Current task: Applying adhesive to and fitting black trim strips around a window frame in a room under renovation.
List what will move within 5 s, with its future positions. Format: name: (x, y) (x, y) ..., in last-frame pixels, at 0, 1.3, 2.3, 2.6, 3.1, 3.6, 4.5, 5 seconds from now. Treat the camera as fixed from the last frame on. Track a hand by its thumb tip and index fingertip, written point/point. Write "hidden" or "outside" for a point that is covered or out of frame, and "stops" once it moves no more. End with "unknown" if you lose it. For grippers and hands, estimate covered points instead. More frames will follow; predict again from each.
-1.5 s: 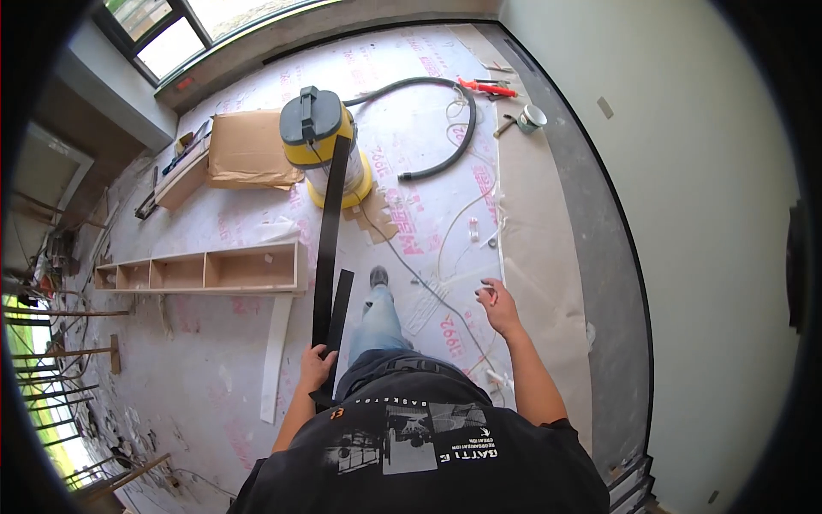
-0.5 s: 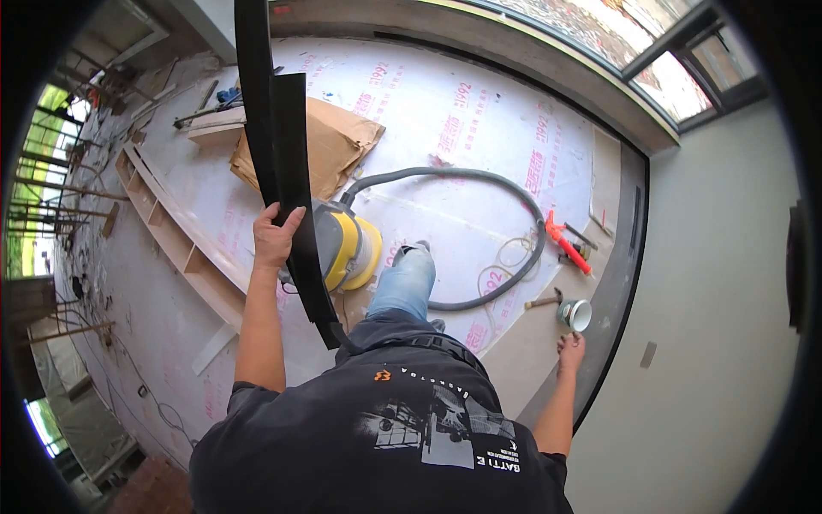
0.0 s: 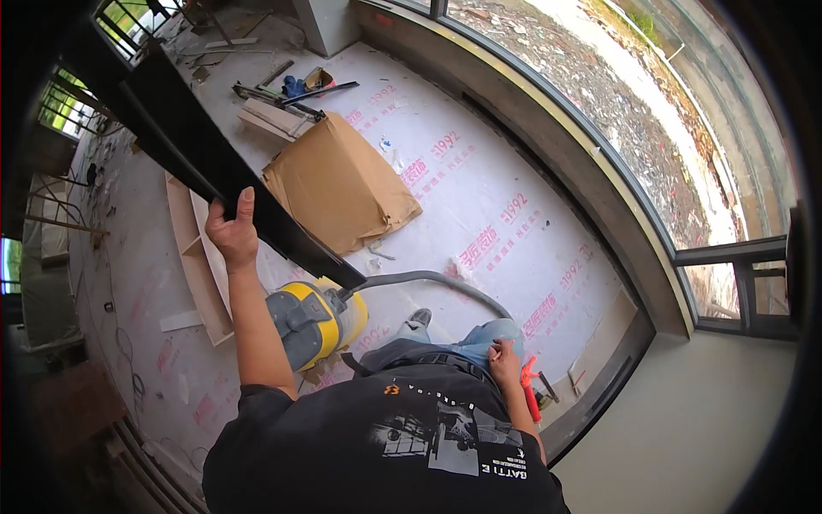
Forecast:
long black trim strip: (193, 157) (329, 21) (331, 65) (330, 76) (326, 75) (328, 74) (337, 52) (345, 36)
bunch of shorter black trim strips: (218, 167) (327, 7) (324, 61) (329, 77) (325, 86) (330, 85) (339, 46) (339, 46)
red carpenter's pencil: hidden hidden hidden (367, 77) (372, 76) (372, 76) (402, 51) (403, 47)
left hand: (248, 190)/(241, 183) (328, 13)/(327, 18) (319, 62)/(323, 68) (318, 77)/(322, 82) (313, 87)/(314, 94) (316, 88)/(309, 92) (292, 54)/(296, 55) (349, 35)/(350, 35)
right hand: (491, 348)/(497, 340) (491, 76)/(489, 82) (365, 70)/(367, 70) (364, 82)/(366, 80) (371, 80)/(366, 80) (369, 81)/(364, 79) (395, 56)/(399, 54) (396, 49)/(399, 50)

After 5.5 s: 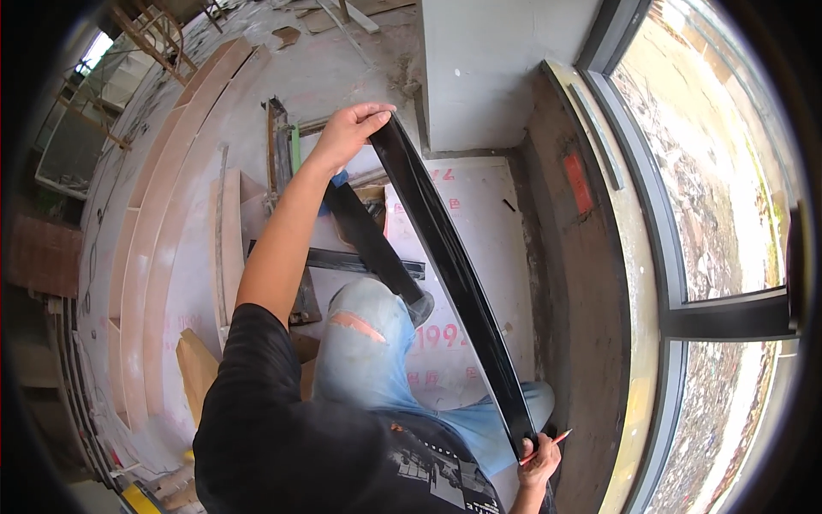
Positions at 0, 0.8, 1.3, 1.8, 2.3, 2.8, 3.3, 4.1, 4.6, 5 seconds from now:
long black trim strip: (456, 270) (472, 294) (482, 296) (484, 292) (488, 300) (485, 280) (460, 306) (504, 400) (498, 396) (491, 397)
red carpenter's pencil: (546, 446) (545, 468) (545, 471) (546, 466) (544, 470) (534, 471) (523, 468) (566, 491) (561, 490) (557, 489)
left hand: (384, 114)/(391, 111) (405, 132)/(407, 126) (402, 129)/(410, 130) (414, 130)/(423, 126) (429, 130)/(433, 122) (416, 157)/(440, 127) (417, 144)/(409, 123) (447, 310)/(439, 276) (429, 299)/(419, 262) (426, 309)/(421, 269)
right hand: (525, 437)/(536, 435) (527, 455)/(538, 455) (528, 454)/(538, 455) (530, 454)/(537, 454) (531, 459)/(535, 459) (526, 462)/(526, 462) (509, 462)/(508, 465) (558, 466)/(573, 463) (554, 473)/(560, 465) (545, 470)/(553, 469)

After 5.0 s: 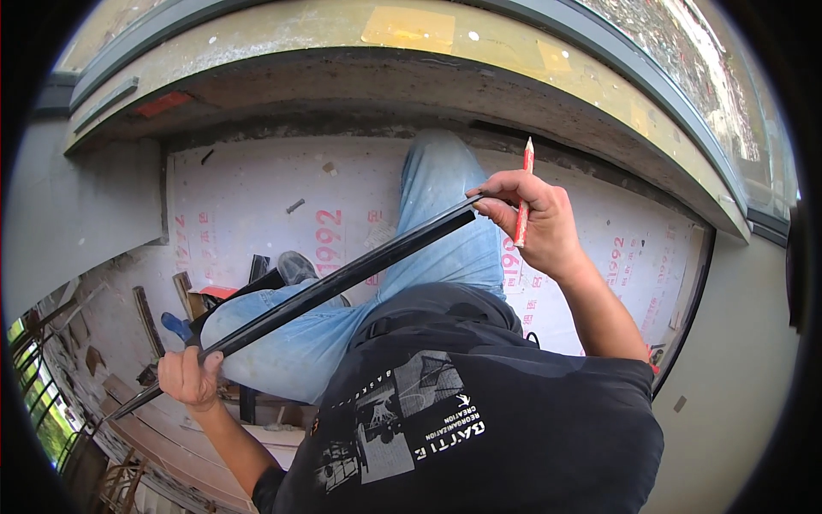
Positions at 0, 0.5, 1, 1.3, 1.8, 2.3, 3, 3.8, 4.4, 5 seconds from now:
long black trim strip: (308, 299) (303, 299) (301, 297) (303, 297) (304, 296) (305, 296) (291, 286) (289, 286) (282, 278) (278, 283)
red carpenter's pencil: (524, 193) (523, 194) (524, 185) (524, 185) (515, 185) (510, 193) (501, 167) (490, 160) (485, 150) (481, 150)
right hand: (477, 207)/(483, 191) (480, 206)/(487, 192) (482, 195)/(485, 181) (481, 197)/(487, 182) (482, 195)/(489, 185) (489, 204)/(490, 197) (466, 169)/(462, 155) (460, 167)/(460, 157) (450, 149)/(453, 138) (452, 150)/(453, 143)

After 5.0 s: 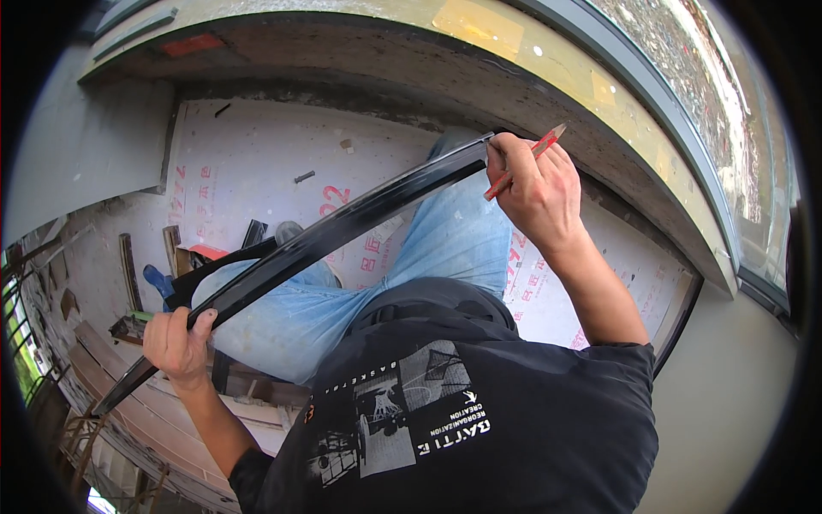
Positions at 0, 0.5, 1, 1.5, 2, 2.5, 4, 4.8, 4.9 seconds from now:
long black trim strip: (295, 254) (296, 253) (303, 248) (285, 308) (253, 311) (263, 224) (355, 216) (369, 101) (382, 115)
red carpenter's pencil: (525, 162) (512, 169) (363, 305) (354, 309) (498, 217) (551, 198) (559, 236) (558, 212) (574, 222)
clear protective film: hidden (477, 159) (373, 221) (409, 245) (317, 300) (184, 297) (211, 368) hidden hidden
left hand: (213, 307)/(185, 309) (214, 305)/(185, 307) (220, 296)/(195, 288) (358, 304)/(358, 252) (286, 291)/(279, 285) (188, 335)/(148, 316) (161, 463)/(163, 463) (200, 194)/(201, 192) (221, 150)/(225, 153)
right hand: (497, 155)/(502, 149) (478, 178)/(484, 165) (366, 350)/(367, 334) (341, 339)/(324, 339) (473, 232)/(492, 219) (535, 197)/(548, 203) (550, 245)/(547, 235) (543, 221)/(542, 214) (552, 223)/(550, 216)

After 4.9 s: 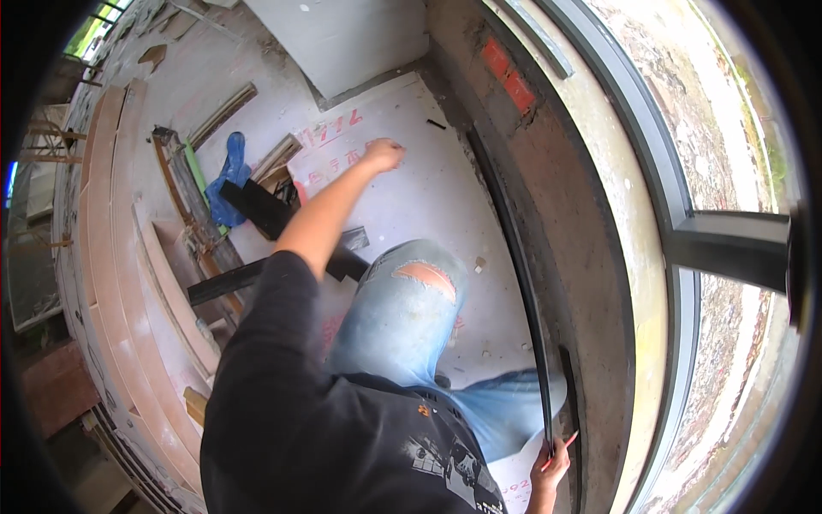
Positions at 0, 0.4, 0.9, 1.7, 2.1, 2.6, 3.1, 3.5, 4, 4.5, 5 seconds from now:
long black trim strip: (524, 276) (498, 304) (510, 279) (505, 254) (500, 250) (495, 252) (488, 251) (480, 249) stops
red carpenter's pencil: (559, 452) (555, 472) (565, 453) (573, 438) (574, 434) (569, 436) (565, 439) (562, 434) stops
small black trim connector: (435, 123) (435, 123) (432, 90) (433, 93) (421, 91) (421, 92) (417, 91) (414, 90) (408, 89) stops
left hand: (399, 149)/(396, 152) (433, 120)/(424, 130) (427, 98)/(432, 94) (429, 102)/(432, 96) (419, 99)/(423, 93) (416, 101)/(419, 93) (412, 102)/(414, 93) (410, 102)/(411, 94) stops
right hand: (546, 442)/(550, 438) (540, 462)/(543, 451) (546, 448)/(557, 438) (551, 434)/(564, 417) (553, 433)/(564, 414) (547, 434)/(561, 414) (542, 437)/(559, 415) (537, 434)/(555, 412) (535, 435)/(550, 413) stops

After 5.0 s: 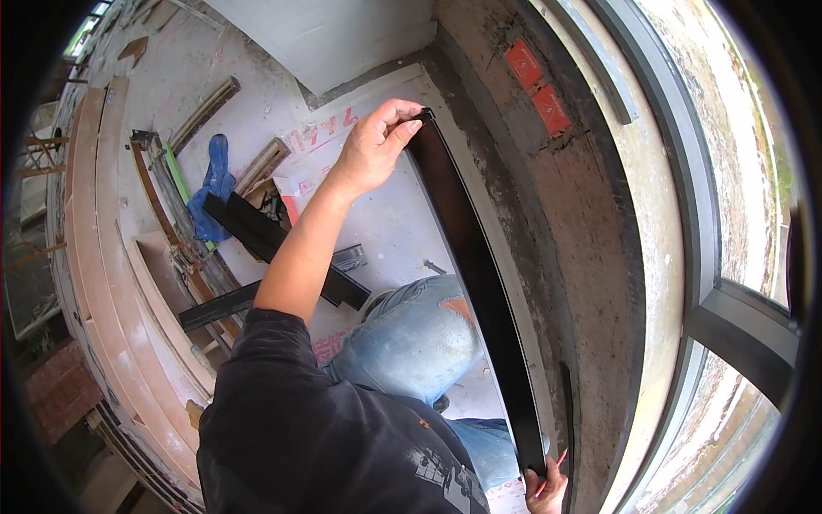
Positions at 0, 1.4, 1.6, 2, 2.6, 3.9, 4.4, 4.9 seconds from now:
long black trim strip: (485, 283) (451, 286) (486, 324) (470, 372) outside hidden hidden hidden
red carpenter's pencil: (551, 473) (516, 444) (518, 457) (637, 447) (669, 466) hidden hidden hidden
small black trim connector: (423, 116) (376, 127) (458, 136) (454, 102) hidden hidden hidden hidden
left hand: (417, 122)/(417, 113) (416, 164)/(400, 107) (461, 206)/(455, 119) (451, 130)/(468, 95) unknown
right hand: (531, 471)/(544, 453) (492, 442)/(508, 421) (493, 446)/(516, 431) (621, 433)/(633, 426) outside outside outside unknown

